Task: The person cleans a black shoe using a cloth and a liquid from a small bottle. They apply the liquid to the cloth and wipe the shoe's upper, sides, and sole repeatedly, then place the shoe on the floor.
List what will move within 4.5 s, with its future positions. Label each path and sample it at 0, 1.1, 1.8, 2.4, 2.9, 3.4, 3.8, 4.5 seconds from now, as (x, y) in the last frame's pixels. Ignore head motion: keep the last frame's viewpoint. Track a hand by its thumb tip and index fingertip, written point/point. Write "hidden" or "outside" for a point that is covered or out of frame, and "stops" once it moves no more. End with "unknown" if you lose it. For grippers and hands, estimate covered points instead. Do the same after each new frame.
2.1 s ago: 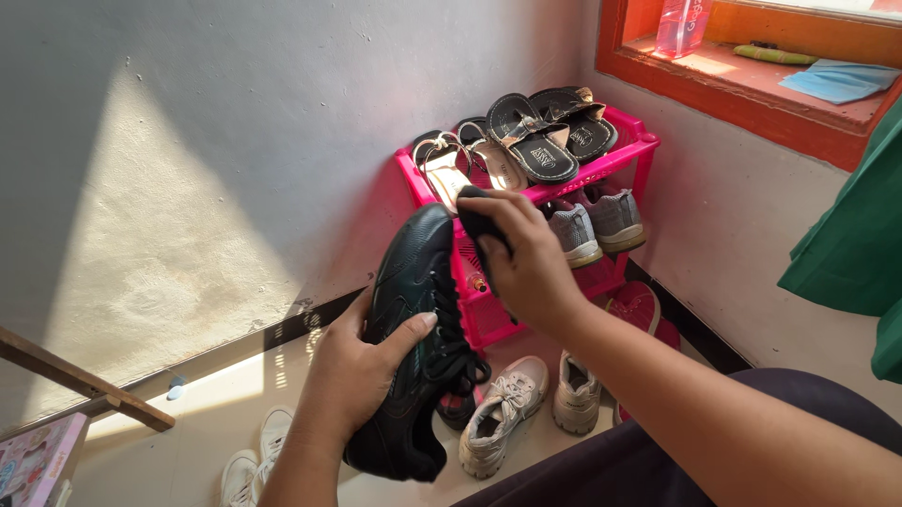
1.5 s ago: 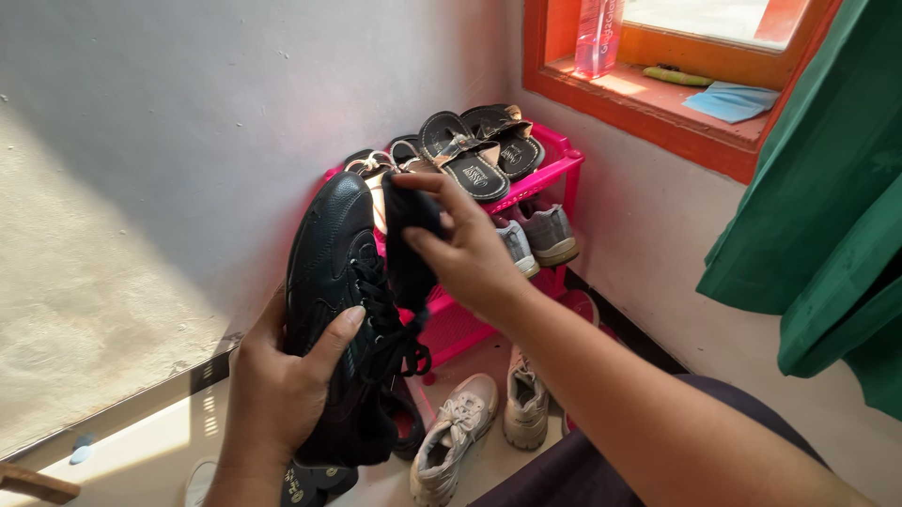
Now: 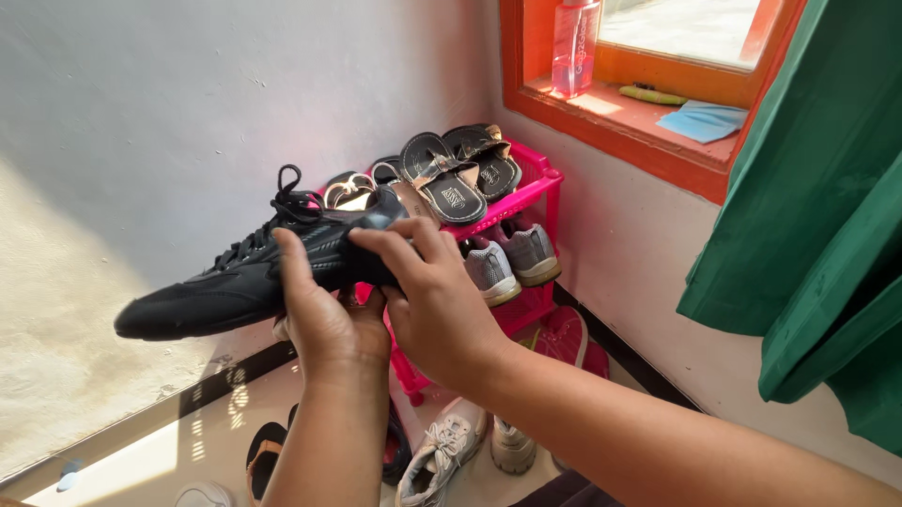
black lace-up shoe: (268, 270) (314, 251) (351, 240) (346, 237) (315, 246) (292, 260) (304, 263) (301, 273)
black cloth: (375, 253) (408, 271) (433, 264) (434, 244) (398, 298) (395, 301) (448, 292) (445, 296)
left hand: (269, 231)/(316, 222) (345, 229)/(360, 237) (383, 239)/(334, 237) (381, 250)/(326, 239) (341, 241)/(311, 252) (301, 238)/(306, 248) (296, 245)/(309, 245) (268, 255)/(290, 251)
right hand: (396, 294)/(359, 236) (412, 287)/(391, 241) (433, 263)/(412, 226) (437, 251)/(419, 221) (398, 314)/(381, 275) (399, 313)/(384, 278) (443, 274)/(436, 243) (446, 264)/(437, 232)

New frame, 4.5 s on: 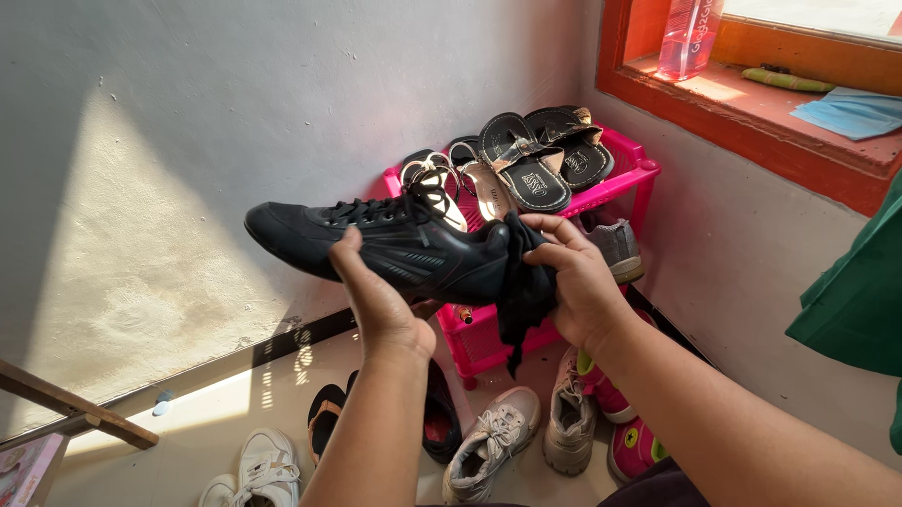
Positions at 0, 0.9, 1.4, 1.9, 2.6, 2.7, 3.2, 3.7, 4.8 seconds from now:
black lace-up shoe: (383, 248) (463, 308) (476, 298) (460, 276) (477, 267) (477, 268) (474, 279) (457, 282) (463, 287)
black cloth: (523, 286) (533, 246) (544, 239) (550, 225) (529, 293) (517, 313) (517, 303) (496, 254) (515, 282)
left hand: (357, 228)/(372, 226) (499, 280)/(453, 245) (501, 282)/(444, 232) (497, 297)/(451, 216) (504, 278)/(449, 196) (505, 275)/(441, 192) (500, 276)/(425, 207) (482, 274)/(415, 218) (488, 281)/(419, 218)
right hand: (528, 253)/(520, 218) (527, 231)/(523, 187) (534, 237)/(526, 198) (550, 228)/(537, 190) (528, 251)/(519, 227) (509, 270)/(496, 252) (513, 269)/(508, 246) (500, 265)/(487, 231) (512, 278)/(495, 240)

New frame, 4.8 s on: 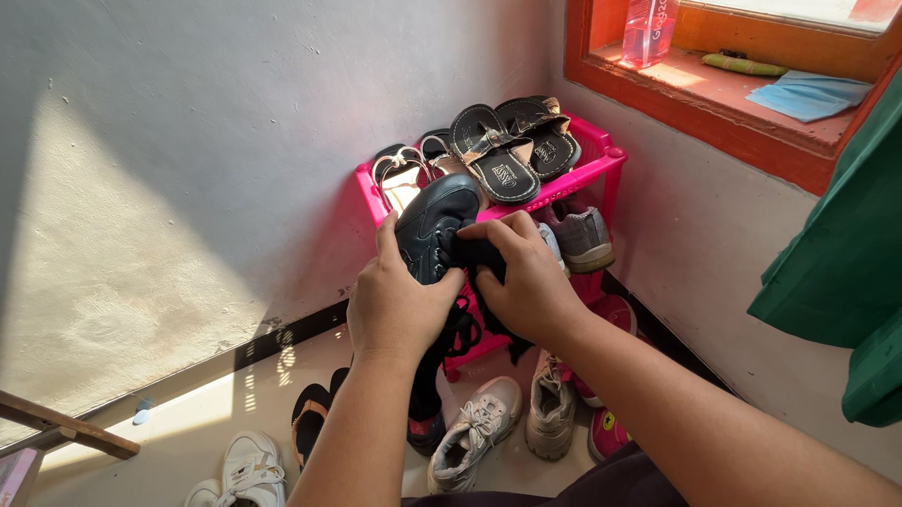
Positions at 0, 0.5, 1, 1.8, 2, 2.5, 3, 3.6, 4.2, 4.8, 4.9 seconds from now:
black lace-up shoe: (434, 282) (444, 292) (443, 289) (437, 262) (446, 283) (423, 297) (422, 298) (427, 296) (426, 294) (437, 297) (439, 297)
black cloth: (486, 275) (474, 253) (491, 242) (487, 318) (503, 300) (484, 237) (509, 236) (475, 258) (519, 233) (520, 263) (524, 273)
left hand: (459, 274)/(387, 213) (476, 291)/(416, 221) (473, 305)/(421, 228) (452, 241)/(382, 200) (472, 266)/(402, 206) (470, 313)/(424, 226) (468, 313)/(413, 237) (468, 302)/(404, 247) (465, 299)/(403, 261) (472, 296)/(409, 253) (468, 290)/(408, 250)
right hand: (483, 271)/(464, 233) (490, 256)/(460, 219) (510, 248)/(484, 212) (475, 283)/(455, 268) (492, 260)/(474, 239) (492, 252)/(473, 209) (514, 240)/(499, 199) (484, 270)/(461, 231) (521, 237)/(511, 202) (523, 239)/(510, 201) (522, 252)/(507, 217)

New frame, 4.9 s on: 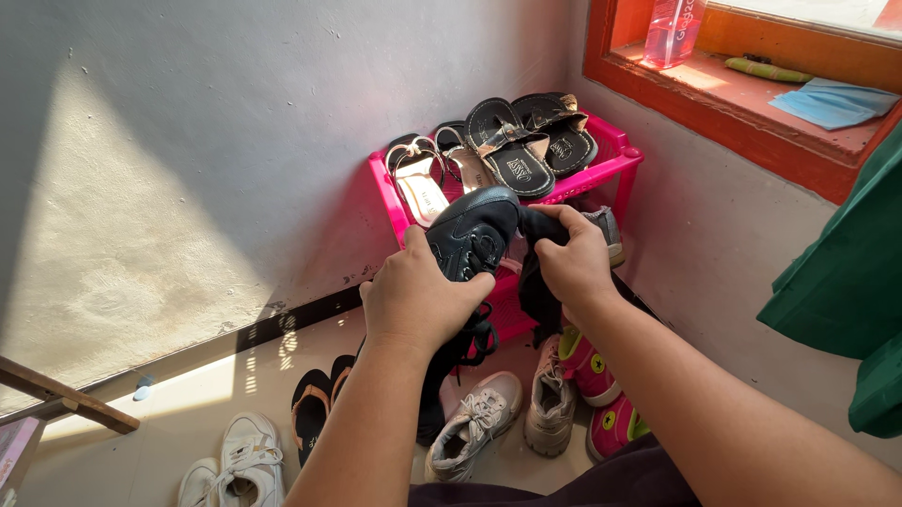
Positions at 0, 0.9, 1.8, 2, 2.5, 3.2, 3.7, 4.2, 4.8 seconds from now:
black lace-up shoe: (454, 286) (455, 290) (449, 293) (417, 271) (427, 270) (447, 274) (412, 268) (387, 259) (399, 250)
black cloth: (538, 268) (510, 231) (515, 258) (489, 292) (486, 270) (502, 256) (509, 279) (483, 303) (485, 294)
left hand: (485, 280)/(424, 237) (489, 281)/(424, 254) (460, 255)/(432, 263) (402, 231)/(415, 241) (422, 230)/(432, 238) (454, 237)/(438, 246) (395, 228)/(416, 239) (358, 226)/(386, 221) (379, 219)/(402, 218)
right hand: (538, 246)/(524, 209) (520, 237)/(498, 195) (509, 241)/(497, 202) (479, 293)/(456, 253) (490, 272)/(455, 231) (496, 258)/(476, 221) (505, 257)/(485, 220) (483, 308)/(435, 273) (480, 295)/(443, 257)

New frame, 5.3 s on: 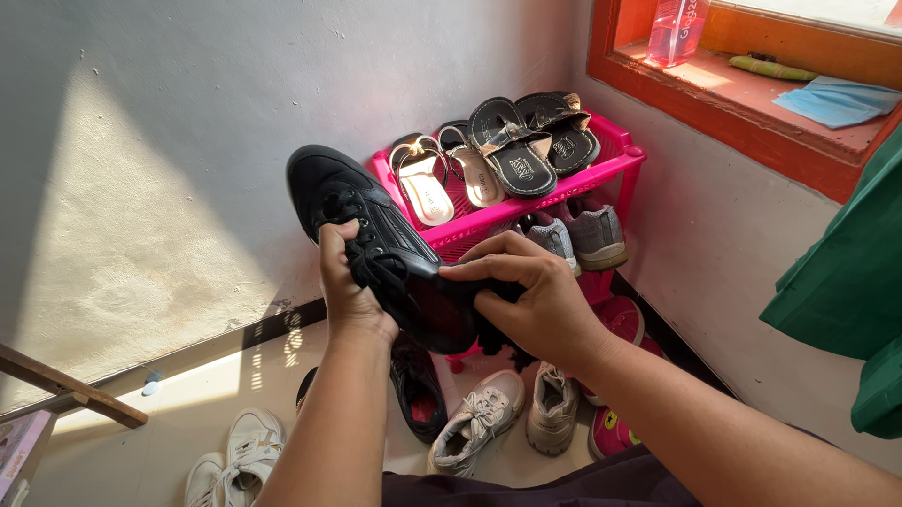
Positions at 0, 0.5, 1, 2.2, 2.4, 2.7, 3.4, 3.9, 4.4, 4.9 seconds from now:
black lace-up shoe: (381, 249) (381, 250) (397, 245) (351, 256) (402, 274) (431, 283) (407, 268) (427, 274) (406, 260) (375, 258)
black cloth: (490, 307) (491, 300) (474, 284) (460, 311) (486, 287) (493, 253) (488, 309) (494, 284) (476, 321) (488, 323)
left hand: (352, 222)/(374, 217) (346, 220)/(382, 209) (382, 222)/(391, 219) (309, 230)/(349, 217) (354, 234)/(405, 232) (390, 236)/(437, 238) (385, 236)/(423, 240) (428, 244)/(417, 239) (405, 236)/(385, 236) (348, 226)/(367, 231)
right hand: (483, 299)/(446, 271) (483, 287)/(450, 252) (457, 298)/(426, 261) (451, 332)/(409, 308) (476, 261)/(458, 215) (487, 229)/(477, 190) (465, 283)/(457, 256) (475, 264)/(464, 236) (461, 306)/(443, 281) (473, 307)/(451, 290)

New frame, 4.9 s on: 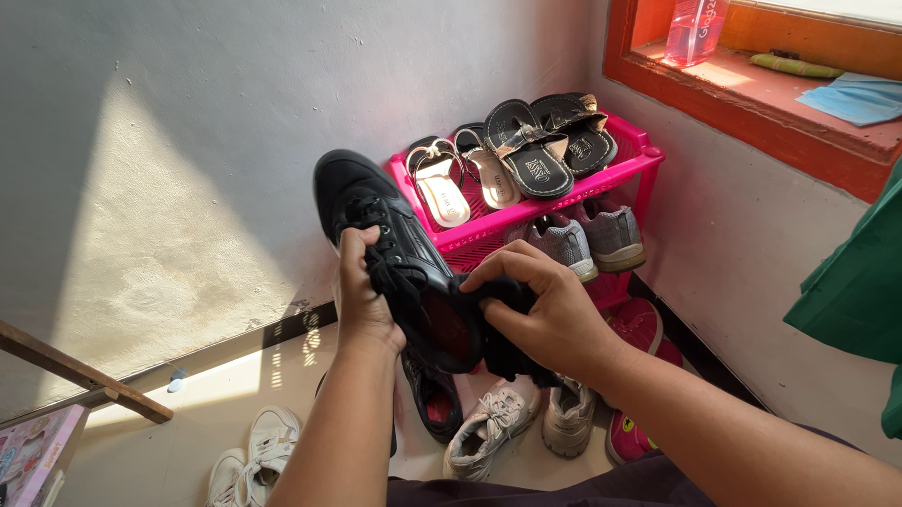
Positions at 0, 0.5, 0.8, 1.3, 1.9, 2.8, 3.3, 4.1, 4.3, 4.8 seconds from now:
black lace-up shoe: (396, 259) (427, 263) (379, 262) (399, 232) (441, 235) (448, 234) (450, 228) (429, 230) (443, 236) (446, 232)
black cloth: (507, 324) (525, 326) (514, 332) (519, 310) (532, 262) (492, 277) (498, 281) (519, 285) (533, 260) (497, 289)
left hand: (371, 228)/(389, 232) (393, 222)/(430, 226) (337, 231)/(358, 227) (343, 201)/(368, 203) (421, 219)/(420, 212) (442, 208)/(408, 207) (448, 205)/(401, 208) (403, 207)/(383, 205) (428, 204)/(399, 194) (437, 210)/(408, 203)
right hand: (493, 308)/(471, 291) (497, 290)/(482, 270) (495, 294)/(482, 271) (492, 255)/(497, 230) (542, 250)/(548, 205) (491, 272)/(489, 236) (488, 276)/(490, 245) (522, 247)/(530, 226) (528, 235)/(528, 215) (490, 272)/(489, 244)

